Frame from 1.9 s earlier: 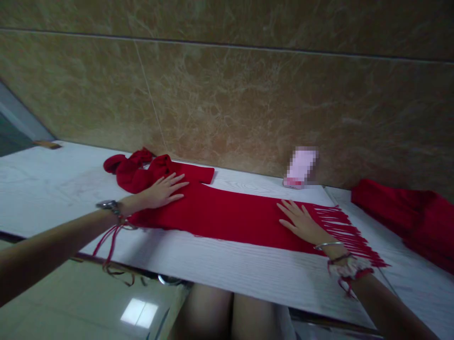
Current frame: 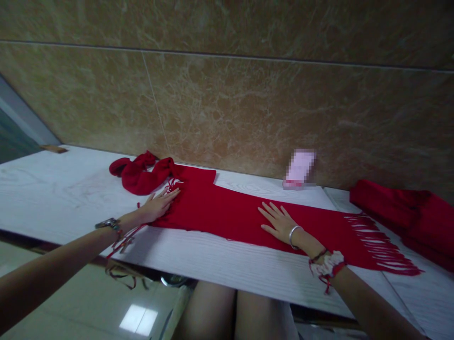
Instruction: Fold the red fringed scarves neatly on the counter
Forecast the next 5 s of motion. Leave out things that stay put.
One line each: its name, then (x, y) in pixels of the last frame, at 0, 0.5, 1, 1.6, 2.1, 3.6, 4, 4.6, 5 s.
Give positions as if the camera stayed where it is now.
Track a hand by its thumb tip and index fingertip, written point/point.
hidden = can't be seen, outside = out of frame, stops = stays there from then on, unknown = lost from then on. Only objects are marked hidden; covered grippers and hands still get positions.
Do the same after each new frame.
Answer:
red fringed scarf: (238, 216) (235, 216) (224, 218) (230, 218) (233, 219) (229, 228) (232, 231) (211, 222) (221, 220)
left hand: (170, 202)/(179, 191) (160, 199)/(166, 189) (165, 193)/(168, 186) (195, 194)/(198, 185) (192, 188)/(196, 188) (189, 228)/(198, 230) (202, 238)/(199, 239) (253, 250)/(265, 238) (283, 251)/(296, 242)

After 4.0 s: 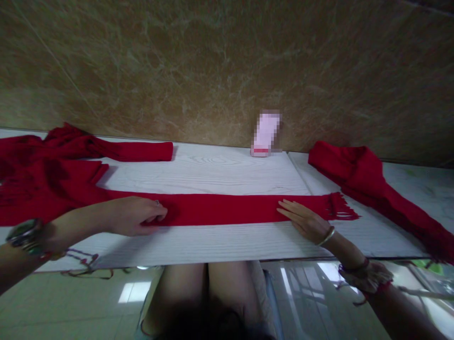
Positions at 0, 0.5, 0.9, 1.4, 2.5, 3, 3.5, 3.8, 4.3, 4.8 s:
red fringed scarf: (195, 210) (171, 204) (184, 200) (183, 200) (186, 197) (185, 198) (189, 197) (198, 198) (204, 198) (203, 199)
left hand: (159, 224)/(157, 225) (219, 224)/(231, 210) (248, 219)/(260, 207) (229, 220)/(242, 208) (175, 202)/(186, 187) (179, 196)/(190, 188) (218, 182)/(218, 181) (257, 184)/(256, 182) stops
right hand: (292, 219)/(274, 211) (292, 211)/(284, 197) (312, 202)/(305, 191) unknown

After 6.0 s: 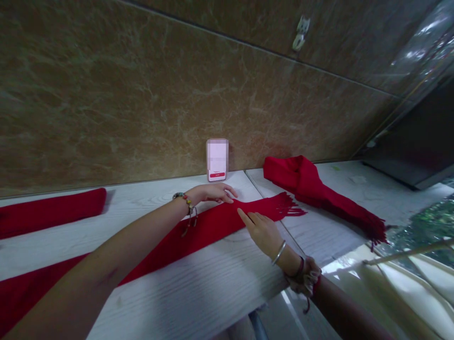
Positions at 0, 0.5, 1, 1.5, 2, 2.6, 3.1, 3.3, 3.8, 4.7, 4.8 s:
red fringed scarf: (163, 251) (192, 232) (198, 244) (195, 246) (181, 232) (175, 237) (173, 234) (172, 236) (170, 238) (130, 252) (127, 253)
left hand: (233, 205)/(237, 201) (264, 187)/(269, 184) (273, 206)/(275, 199) (258, 205)/(258, 194) (265, 228)/(263, 210) (266, 234)/(262, 216) (258, 239)/(260, 223) (262, 243)/(263, 225) (262, 247)/(261, 224) (190, 256)/(195, 230) (190, 255)/(194, 232)
right hand: (248, 220)/(237, 212) (269, 214)/(260, 201) (283, 212)/(280, 209) (279, 206)/(275, 201) (276, 205)/(272, 201) (265, 204)/(257, 197) (273, 205)/(270, 194) (274, 198)/(271, 188) (272, 198)/(267, 192) (206, 234)/(198, 219) (208, 235)/(198, 221)

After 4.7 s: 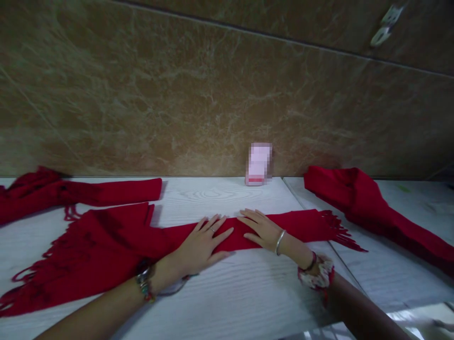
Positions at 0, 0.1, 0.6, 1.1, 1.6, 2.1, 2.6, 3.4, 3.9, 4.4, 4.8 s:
red fringed scarf: (177, 238) (176, 238) (172, 242) (173, 241) (196, 244) (207, 238) (217, 233) (252, 239) (229, 220) (201, 219) (190, 221)
left hand: (229, 255)/(232, 231) (229, 255)/(231, 232) (215, 252)/(221, 233) (205, 265)/(219, 245) (227, 226)/(231, 221) (246, 219)/(246, 217) (270, 210)/(262, 207) (329, 202)/(323, 203) (212, 224)/(226, 212) (140, 219)/(160, 218) (117, 214)/(127, 196)
right hand: (242, 236)/(235, 220) (244, 238)/(235, 222) (244, 250)/(232, 236) (243, 251)/(233, 240) (243, 236)/(239, 234) (261, 233)/(249, 224) (268, 229)/(257, 219) (334, 222)/(326, 220) (316, 219)/(308, 215) (298, 226)/(295, 217) (226, 219)/(219, 209)

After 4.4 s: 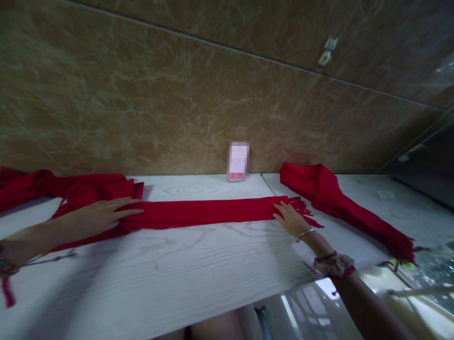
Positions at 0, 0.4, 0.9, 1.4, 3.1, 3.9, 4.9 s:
red fringed scarf: (184, 213) (172, 215) (169, 216) (157, 218) (152, 224) (147, 226) (133, 229)
left hand: (121, 216)/(143, 215) (96, 211)/(107, 194) (66, 221)/(67, 218) outside (28, 255)/(50, 253) (31, 268)/(64, 255) (180, 224)/(188, 206)
right hand: (273, 215)/(270, 208) (207, 211)/(201, 202) (162, 225)/(152, 218) (166, 226)/(157, 218) (174, 226)/(156, 229) (174, 233)/(156, 242) (207, 222)/(202, 207)

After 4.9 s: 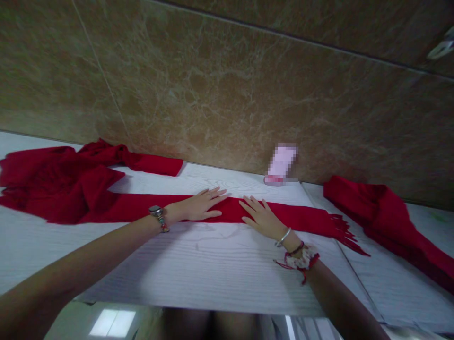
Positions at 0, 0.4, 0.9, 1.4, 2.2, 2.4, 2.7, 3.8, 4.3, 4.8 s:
red fringed scarf: (181, 207) (179, 205) (181, 206) (185, 212) (193, 214) (203, 214) (223, 211) (214, 206) (214, 209) (211, 210)
left hand: (219, 213)/(227, 198) (209, 225)/(224, 221) (212, 220)/(226, 217) (231, 207)/(241, 200) (254, 199)/(251, 201) (273, 193)/(269, 193) (305, 184)/(312, 187) (289, 227)/(305, 218) (296, 238)/(309, 224) (311, 237)/(308, 217)
right hand: (243, 218)/(238, 202) (253, 216)/(250, 201) (287, 212)/(285, 199) (266, 225)/(261, 213) (257, 215)/(250, 209) (279, 211)/(267, 200) (326, 209)/(308, 193) (336, 227)/(320, 210) (331, 220)/(317, 203) (313, 211)/(309, 201)

